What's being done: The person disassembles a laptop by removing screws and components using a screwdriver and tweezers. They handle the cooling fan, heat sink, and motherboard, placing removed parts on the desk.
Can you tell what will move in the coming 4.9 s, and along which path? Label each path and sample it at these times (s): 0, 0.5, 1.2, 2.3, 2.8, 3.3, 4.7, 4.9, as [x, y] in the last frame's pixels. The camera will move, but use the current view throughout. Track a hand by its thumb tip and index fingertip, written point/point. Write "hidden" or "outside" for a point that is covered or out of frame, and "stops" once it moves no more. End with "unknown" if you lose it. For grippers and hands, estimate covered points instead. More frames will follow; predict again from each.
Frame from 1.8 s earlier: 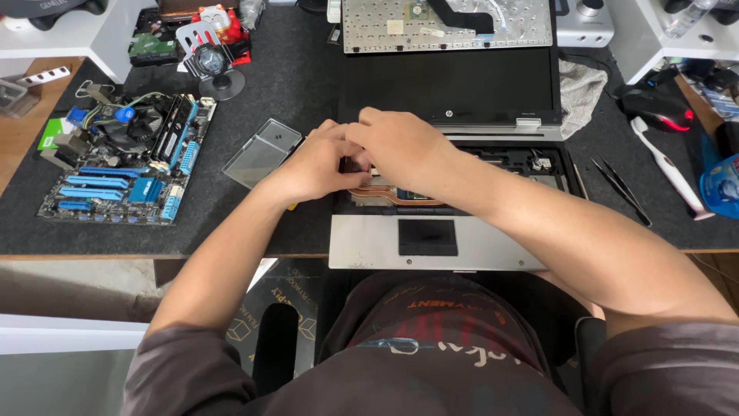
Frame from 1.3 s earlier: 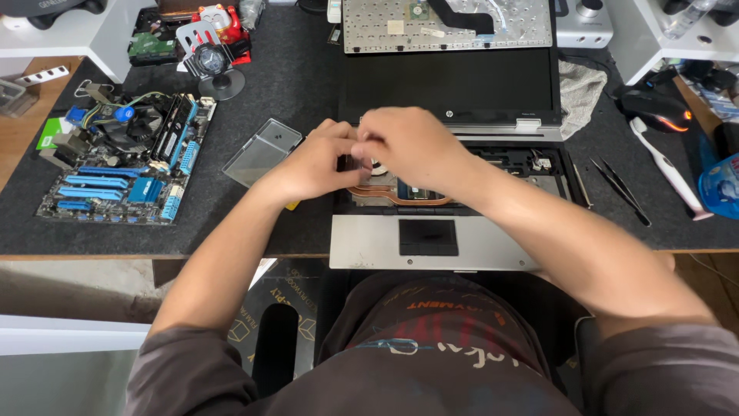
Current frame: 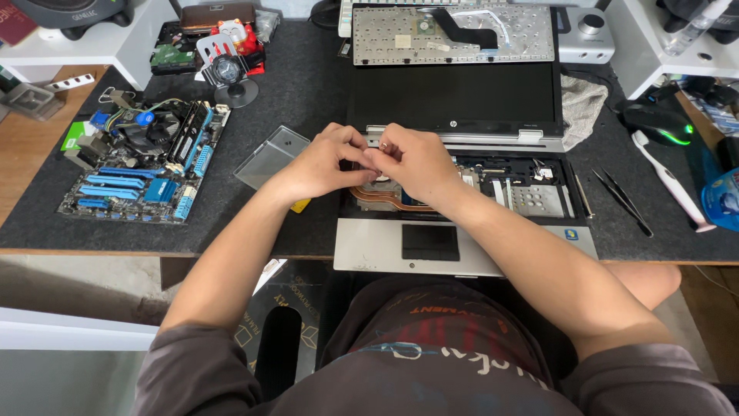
right hand: [374, 150]/[383, 156] [373, 153]/[383, 156] [363, 161]/[359, 144] [361, 161]/[360, 161] [361, 161]/[364, 160] [352, 182]/[357, 148] [596, 264]/[592, 283] [594, 230]/[592, 247]

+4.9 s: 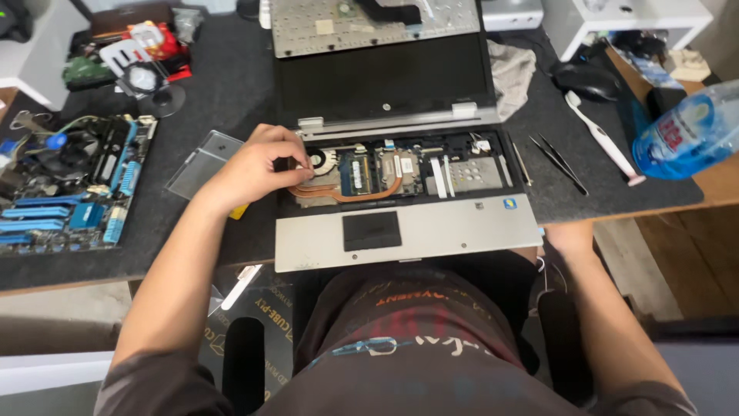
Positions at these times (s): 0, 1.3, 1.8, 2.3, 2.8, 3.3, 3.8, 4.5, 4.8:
left hand: [311, 177]/[305, 168] [308, 181]/[304, 181] stops
right hand: [542, 195]/[543, 211] [537, 177]/[543, 173] [544, 178]/[550, 171] [550, 177]/[554, 170] [553, 177]/[553, 171] [550, 177]/[549, 173] [547, 178]/[549, 172] stops

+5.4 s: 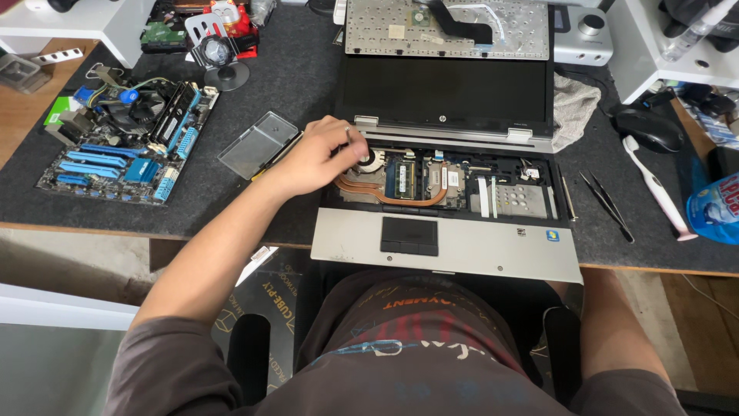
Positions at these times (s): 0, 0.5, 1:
right hand: [590, 215]/[590, 210] [590, 215]/[585, 208] [558, 259]/[570, 250]

